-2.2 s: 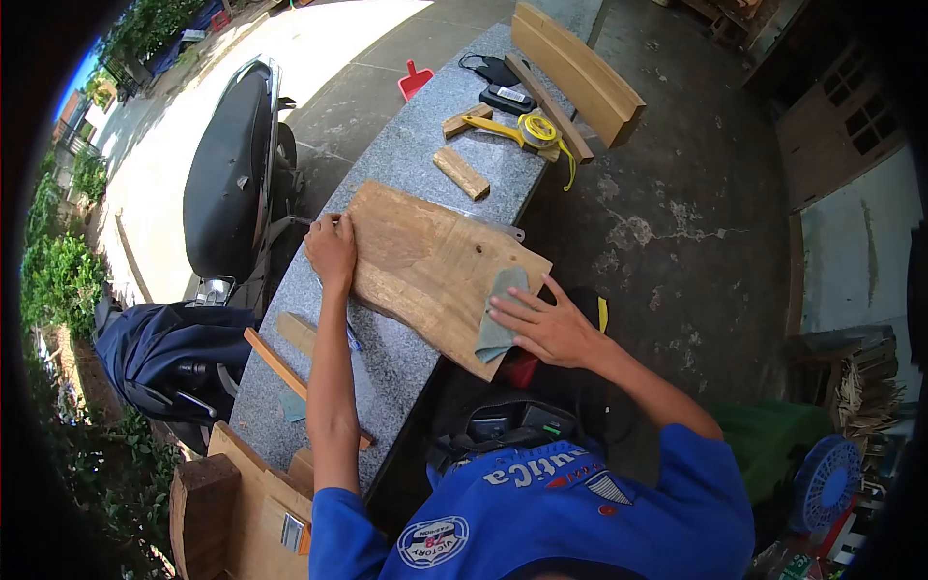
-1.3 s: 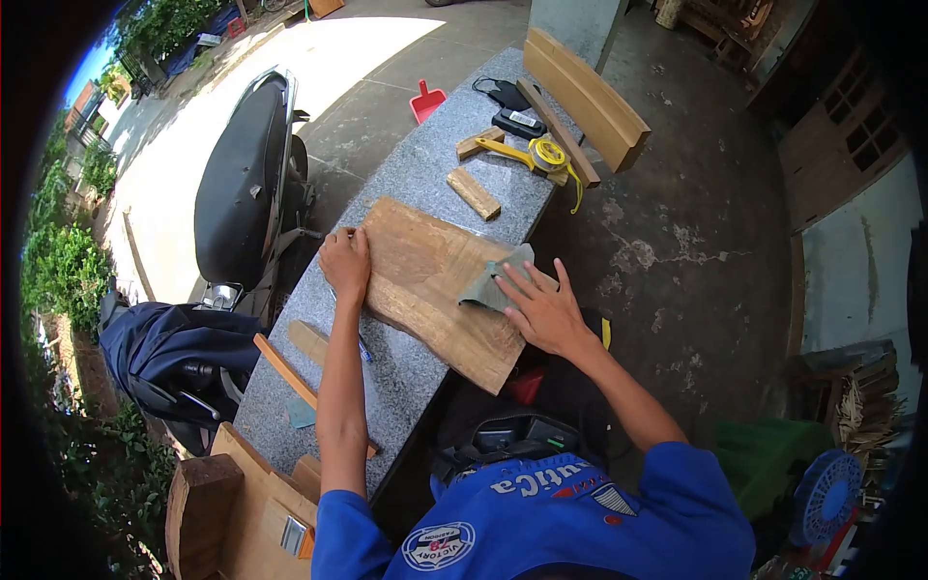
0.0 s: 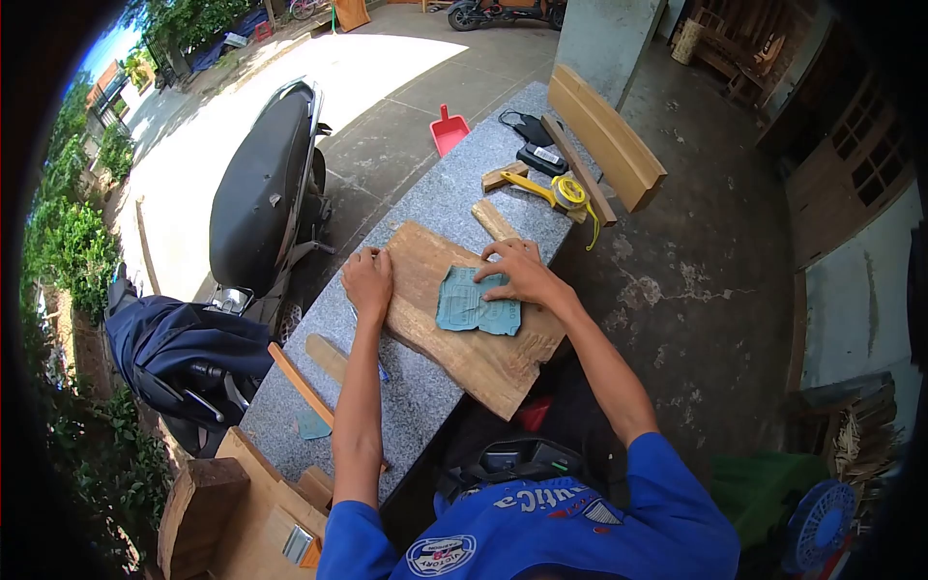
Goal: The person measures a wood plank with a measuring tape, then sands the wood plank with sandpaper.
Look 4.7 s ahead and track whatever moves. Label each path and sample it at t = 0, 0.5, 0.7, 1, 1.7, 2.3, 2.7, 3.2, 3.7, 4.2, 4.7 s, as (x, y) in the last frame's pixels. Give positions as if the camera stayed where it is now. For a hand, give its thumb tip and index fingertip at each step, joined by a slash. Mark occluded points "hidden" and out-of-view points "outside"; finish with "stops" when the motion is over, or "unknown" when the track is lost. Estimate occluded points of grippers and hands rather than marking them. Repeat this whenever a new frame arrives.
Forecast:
large blue-green sandpaper sheet: (477, 302) (481, 298) (459, 326) (469, 295) (466, 326) (337, 431) (345, 437) stops
small blue-green sandpaper piece: (315, 425) (315, 425) (315, 425) (315, 425) (324, 423) (354, 332) (418, 332) (451, 328) (461, 324) (487, 324) (470, 302)
left hand: (385, 251)/(376, 252) (383, 252)/(374, 254) (384, 253)/(376, 254) (370, 272)/(361, 258) (313, 441)/(300, 430) (362, 352)/(356, 368) (428, 373)/(382, 367) (453, 365)/(430, 358) (446, 340)/(424, 346) (469, 331)/(466, 308) (431, 293)/(414, 273)
right hand: (490, 299)/(482, 280) (451, 310)/(440, 280) (434, 343)/(418, 311) (436, 313)/(430, 280) (430, 356)/(421, 343) (356, 470)/(338, 455) (416, 336)/(428, 337) (459, 326)/(452, 332) (466, 329)/(465, 305) (492, 327)/(488, 290) (471, 321)/(464, 283)

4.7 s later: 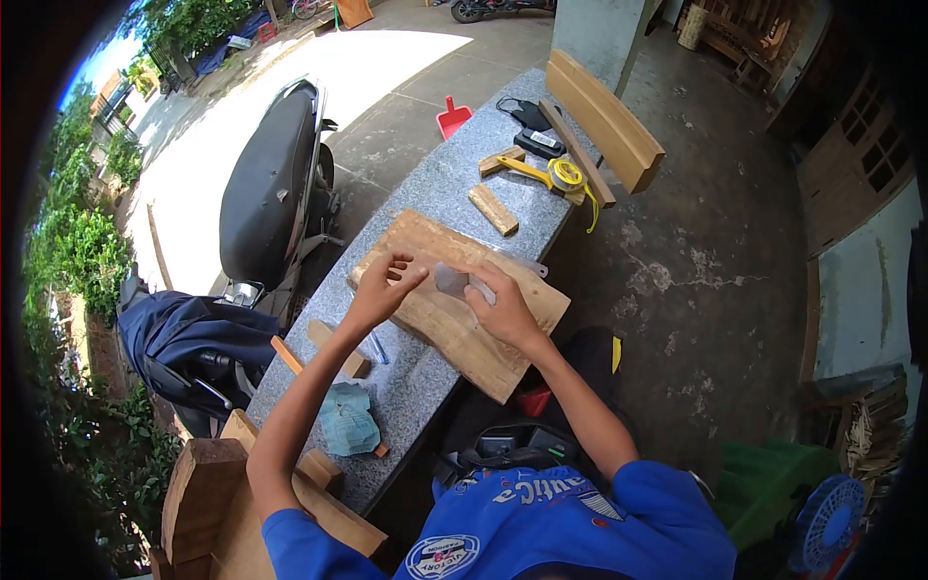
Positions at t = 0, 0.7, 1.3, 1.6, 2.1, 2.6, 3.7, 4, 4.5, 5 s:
small blue-green sandpaper piece: (460, 283) (449, 288) (436, 285) (431, 264) (445, 291) (501, 327) (474, 310) (469, 317) (442, 294) (407, 276)
left hand: (424, 275)/(409, 257) (399, 249)/(383, 231) (392, 253)/(386, 235) (384, 249)/(380, 236) (382, 250)/(379, 237) (383, 249)/(381, 235) (383, 249)/(382, 236) (452, 256)/(449, 230) (445, 278)/(437, 246) (414, 257)/(406, 229)
right hand: (462, 301)/(454, 265) (448, 318)/(437, 283) (436, 315)/(418, 288) (424, 296)/(410, 266) (448, 323)/(436, 287) (512, 346)/(503, 309) (480, 338)/(470, 304) (480, 291)/(480, 259) (498, 292)/(483, 259) (496, 288)/(483, 259)

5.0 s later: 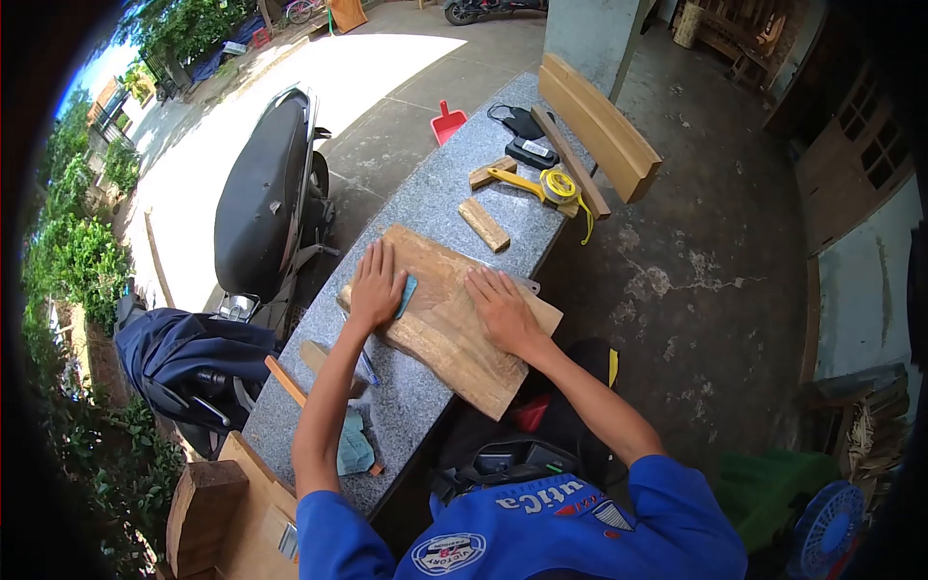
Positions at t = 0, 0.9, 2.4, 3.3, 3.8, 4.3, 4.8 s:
small blue-green sandpaper piece: (397, 294) (408, 316) (380, 312) (383, 306) (383, 307) (408, 317) (430, 285)
small dark metal nail: hidden hidden hidden (358, 326) (348, 324) (338, 322) (328, 319)
left hand: (404, 275)/(395, 246) (416, 297)/(413, 265) (374, 278)/(365, 239) (361, 330)/(344, 297) (335, 314)/(332, 309) (348, 315)/(335, 305) (372, 255)/(369, 250)
right hand: (487, 308)/(473, 279) (484, 307)/(470, 279) (500, 414)/(473, 379) (397, 334)/(393, 305) (399, 339)/(392, 306) (402, 348)/(400, 311) (414, 312)/(413, 274)

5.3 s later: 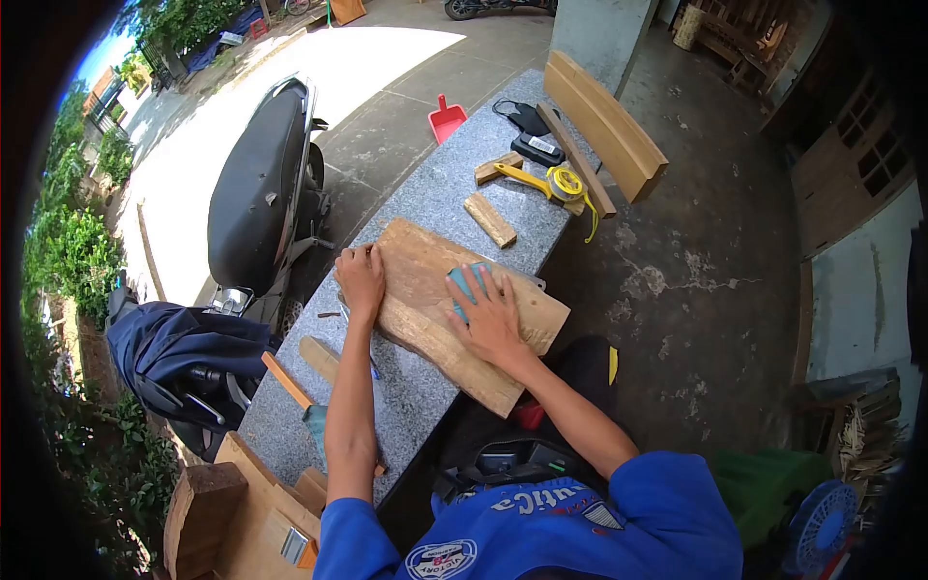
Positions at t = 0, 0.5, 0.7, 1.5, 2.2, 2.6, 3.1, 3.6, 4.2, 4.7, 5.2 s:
small blue-green sandpaper piece: (468, 290) (541, 305) (528, 320) (534, 305) (537, 314) (547, 308) (535, 314) (519, 307) (471, 328) (431, 324) (424, 301)
right hand: (450, 313)/(454, 275) (508, 339)/(528, 296) (509, 347)/(528, 304) (533, 277)/(559, 252) (517, 332)/(531, 288) (509, 338)/(519, 296) (510, 353)/(502, 313) (484, 364)/(473, 329) (459, 348)/(460, 310) (429, 349)/(410, 317) (413, 318)/(408, 283)

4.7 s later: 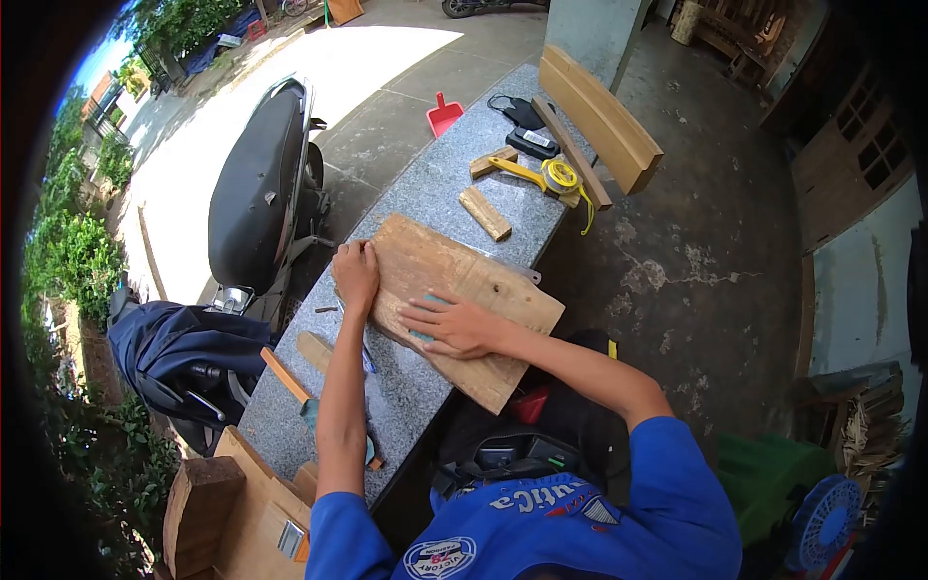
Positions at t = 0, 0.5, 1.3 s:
small blue-green sandpaper piece: (426, 318) (419, 294) (430, 293)
left hand: (368, 244)/(365, 244) (366, 244)/(364, 244) (369, 303)/(377, 275)
right hand: (425, 342)/(405, 311) (409, 312)/(403, 277) (350, 552)/(328, 562)

